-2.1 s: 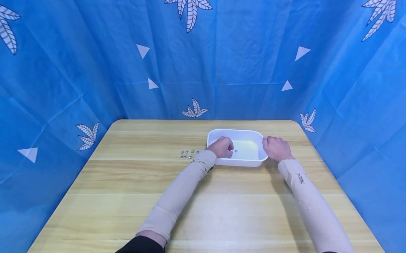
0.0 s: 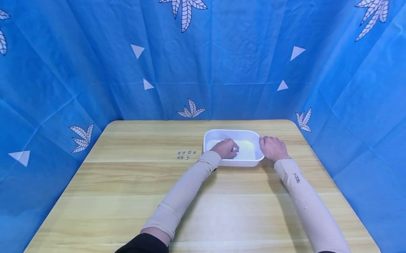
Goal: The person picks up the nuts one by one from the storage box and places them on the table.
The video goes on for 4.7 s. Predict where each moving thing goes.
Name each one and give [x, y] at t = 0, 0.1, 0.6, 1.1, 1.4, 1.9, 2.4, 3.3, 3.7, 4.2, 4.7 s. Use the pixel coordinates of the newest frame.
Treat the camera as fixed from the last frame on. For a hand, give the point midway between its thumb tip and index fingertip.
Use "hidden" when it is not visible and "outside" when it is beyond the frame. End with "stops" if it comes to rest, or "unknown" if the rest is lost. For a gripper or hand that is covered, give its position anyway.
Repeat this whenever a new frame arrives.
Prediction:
small silver metal nut: [235, 150] [235, 150] hidden hidden hidden [240, 149] [240, 148] [238, 144] [230, 140] [220, 139] [211, 139]
left hand: [235, 152] [235, 154] [231, 154] [230, 154] [234, 154] [239, 151] [239, 149] [236, 145] [228, 142] [218, 139] [209, 139]

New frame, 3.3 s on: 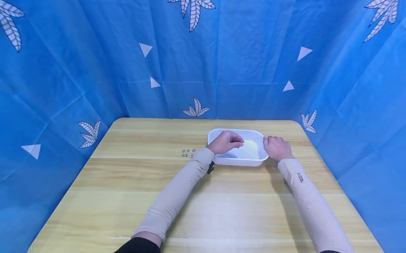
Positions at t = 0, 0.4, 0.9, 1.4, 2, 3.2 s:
small silver metal nut: [243, 143] [235, 139] [225, 138] [217, 137] [203, 141] [197, 154]
left hand: [241, 144] [233, 140] [223, 138] [214, 138] [200, 141] [195, 155]

